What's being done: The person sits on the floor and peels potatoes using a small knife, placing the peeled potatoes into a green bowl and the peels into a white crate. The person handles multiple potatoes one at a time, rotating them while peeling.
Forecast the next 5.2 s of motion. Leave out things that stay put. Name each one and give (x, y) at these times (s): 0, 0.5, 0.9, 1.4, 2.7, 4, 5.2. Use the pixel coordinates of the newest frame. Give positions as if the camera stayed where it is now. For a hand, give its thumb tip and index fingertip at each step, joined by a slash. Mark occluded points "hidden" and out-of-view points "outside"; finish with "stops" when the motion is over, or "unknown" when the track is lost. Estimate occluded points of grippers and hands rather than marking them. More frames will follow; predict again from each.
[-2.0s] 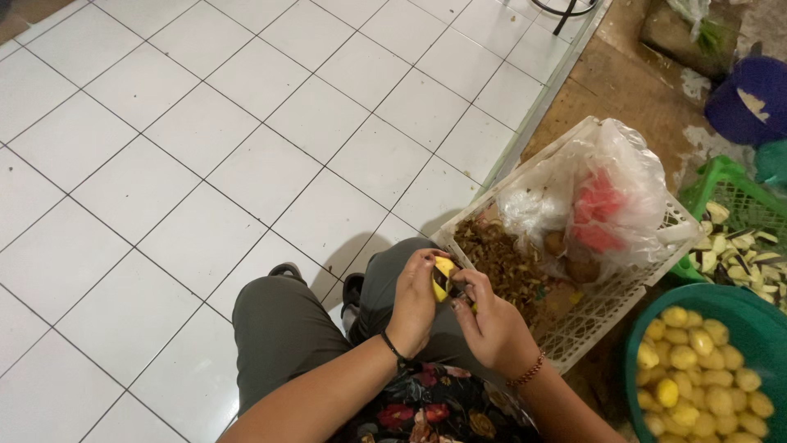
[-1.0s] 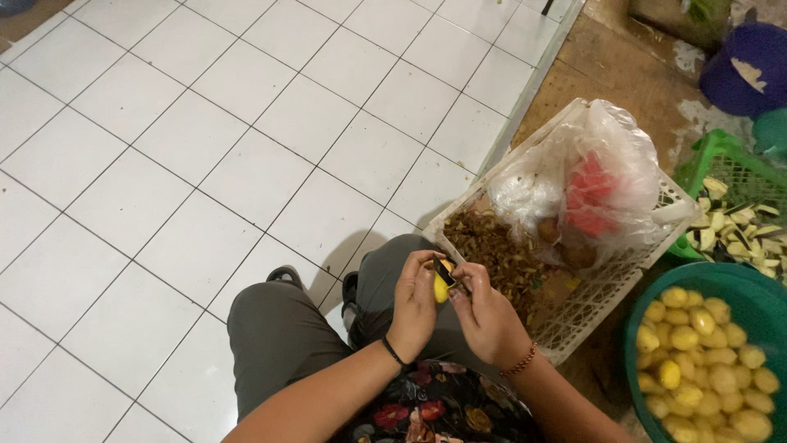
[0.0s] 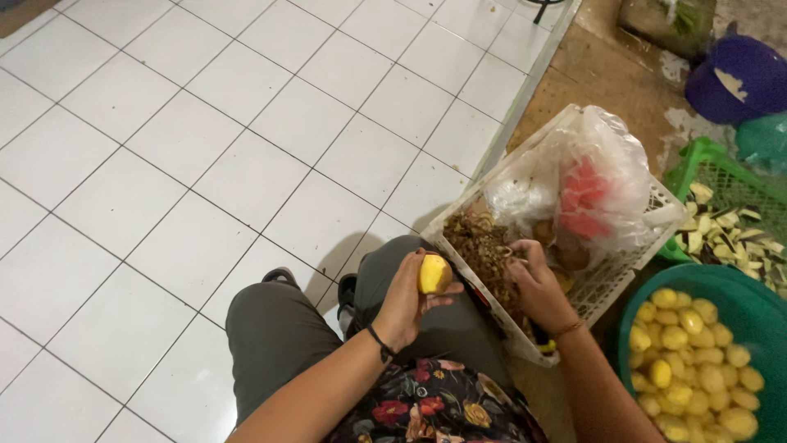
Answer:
partly peeled yellow potato: (434, 274) (419, 266) (412, 261) (415, 264) (424, 284) (434, 297) (437, 296)
black and yellow utility knife: (530, 315) (462, 288) (434, 298) (434, 294) (447, 306) (455, 315) (457, 310)
left hand: (418, 257)/(434, 257) (401, 244)/(413, 248) (387, 242)/(409, 245) (399, 248)/(411, 254) (415, 262)/(421, 269) (428, 272)/(438, 281) (430, 271)/(434, 282)
right hand: (510, 258)/(509, 246) (459, 296)/(458, 263) (429, 306)/(430, 269) (428, 301)/(431, 269) (443, 316)/(447, 288) (448, 324)/(452, 299) (452, 319)/(455, 295)

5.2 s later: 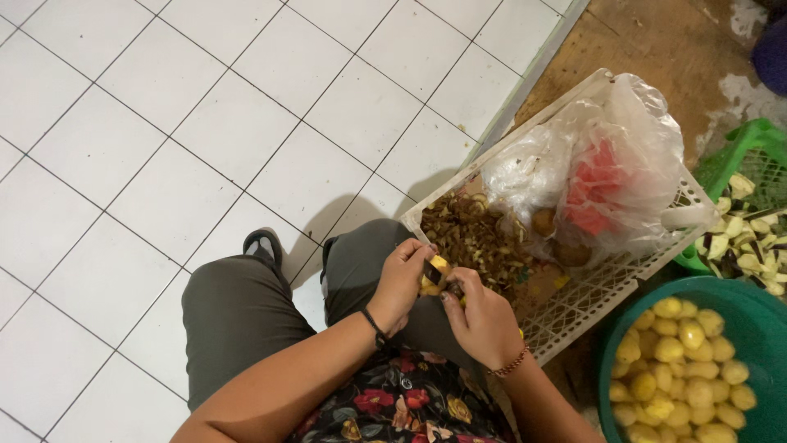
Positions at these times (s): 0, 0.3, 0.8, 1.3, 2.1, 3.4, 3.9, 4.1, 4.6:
partly peeled yellow potato: (434, 273) (433, 273) (435, 273) (436, 269) (422, 261) (420, 269) (420, 274) (420, 278) (415, 281)
black and yellow utility knife: (454, 290) (454, 292) (457, 289) (511, 304) (436, 297) (432, 291) (436, 290) (434, 293) (440, 294)
left hand: (429, 246)/(432, 259) (430, 250)/(436, 256) (429, 250)/(441, 257) (426, 246)/(443, 254) (407, 242)/(421, 244) (408, 246)/(423, 253) (410, 256)/(425, 256) (411, 261)/(426, 259) (412, 270)/(422, 256)
right hand: (447, 299)/(453, 274) (447, 299)/(455, 272) (453, 296)/(456, 271) (515, 258)/(512, 248) (429, 304)/(436, 268) (428, 298)/(432, 271) (432, 297)/(438, 273) (432, 300)/(437, 274) (440, 302)/(441, 278)

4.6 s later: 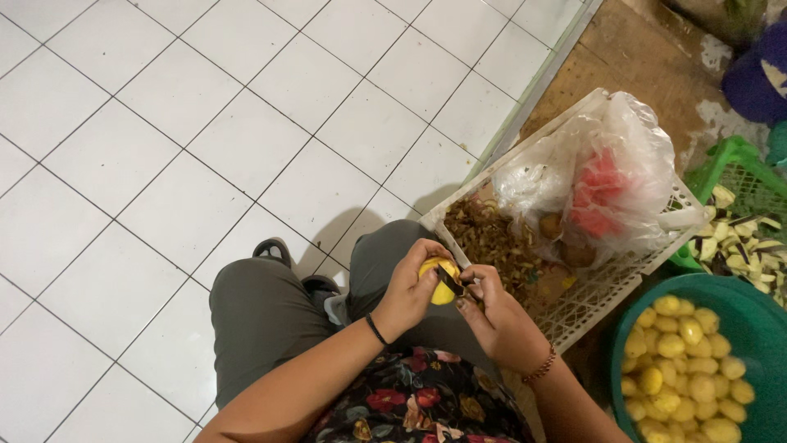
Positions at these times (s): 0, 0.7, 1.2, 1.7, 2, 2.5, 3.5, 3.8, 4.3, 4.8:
partly peeled yellow potato: (439, 281) (438, 265) (436, 258) (438, 262) (441, 267) (441, 262) (423, 245) (418, 242) (423, 253) (422, 248)
black and yellow utility knife: (464, 293) (525, 277) (457, 285) (456, 285) (456, 280) (506, 301) (443, 273) (434, 268) (439, 264) (437, 271)
left hand: (438, 269)/(445, 256) (421, 248)/(437, 246) (420, 239)/(434, 243) (427, 242)/(438, 245) (430, 249)/(443, 249) (428, 245)/(439, 244) (406, 223)/(426, 234) (399, 225)/(420, 225) (409, 233)/(428, 237) (405, 233)/(420, 235)
right hand: (463, 302)/(464, 278) (512, 264)/(527, 225) (457, 295)/(458, 260) (454, 293)/(457, 265) (457, 288)/(459, 260) (490, 267)/(489, 246) (442, 283)/(443, 246) (430, 279)/(432, 240) (434, 271)/(435, 239) (435, 282)/(440, 247)

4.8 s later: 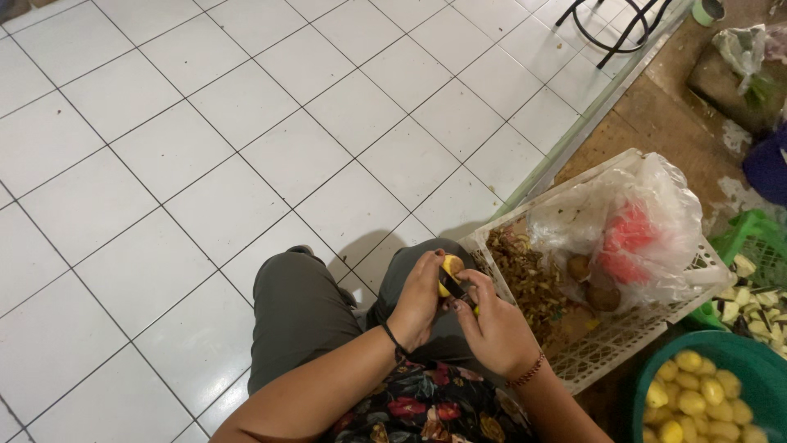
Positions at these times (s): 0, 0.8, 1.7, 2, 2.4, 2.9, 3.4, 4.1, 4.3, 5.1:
partly peeled yellow potato: (450, 273) (447, 277) (444, 288) (444, 294) (444, 300) (447, 310) (453, 307) (452, 286) stops
black and yellow utility knife: (464, 297) (461, 297) (467, 302) (468, 302) (467, 305) (473, 311) (516, 350) (470, 317) (468, 312) (469, 309)
left hand: (437, 257)/(450, 261) (433, 260)/(452, 262) (436, 263)/(457, 275) (436, 269)/(455, 283) (441, 269)/(459, 289) (453, 277)/(464, 298) (453, 285)/(468, 303) (445, 271)/(460, 272) stops
right hand: (461, 306)/(468, 274) (459, 305)/(466, 274) (463, 309)/(470, 276) (465, 309)/(472, 281) (465, 313)/(473, 286) (471, 321)/(477, 293) (491, 306)/(485, 298) (468, 326)/(476, 293) (465, 319)/(473, 285) (465, 314)/(472, 282)

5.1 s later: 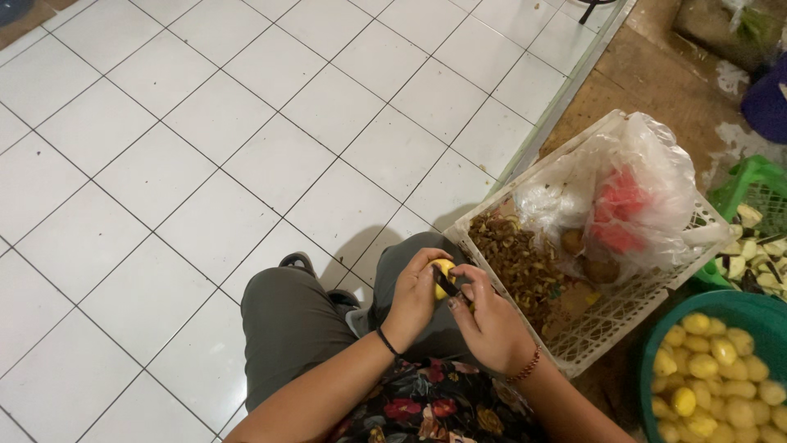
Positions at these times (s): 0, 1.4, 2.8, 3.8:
black and yellow utility knife: (460, 297) (458, 295) (490, 278) (450, 279)
left hand: (433, 265)/(448, 261) (431, 268)/(451, 263) (417, 240)/(440, 247) (418, 246)/(438, 247)
right hand: (456, 302)/(461, 269) (459, 299)/(459, 276) (492, 291)/(490, 259) (447, 286)/(451, 258)

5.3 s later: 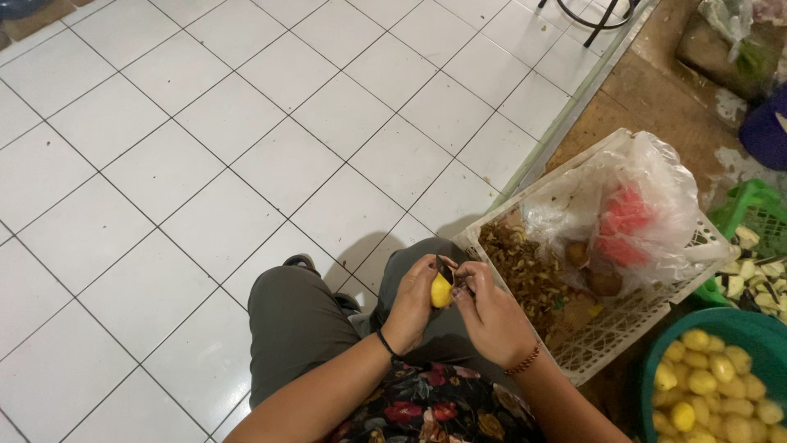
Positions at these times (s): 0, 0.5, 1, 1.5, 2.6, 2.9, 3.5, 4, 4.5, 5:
partly peeled yellow potato: (441, 287) (446, 287) (432, 271) (434, 271) (432, 282) (432, 283) (432, 282) (432, 288) stops
black and yellow utility knife: (459, 285) (485, 290) (497, 285) (460, 296) (457, 292) (455, 292) (450, 302) (450, 300) (452, 300) (447, 307)
left hand: (433, 265)/(452, 268) (444, 290)/(449, 266) (431, 271)/(438, 251) (434, 275)/(441, 252) (433, 281)/(440, 263) (432, 286)/(442, 265) (422, 255)/(431, 262) (427, 263)/(431, 269) stops
right hand: (459, 291)/(463, 269) (477, 278)/(479, 272) (494, 294)/(496, 263) (460, 302)/(462, 269) (455, 295)/(460, 273) (456, 297)/(460, 274) (449, 313)/(454, 283) stops

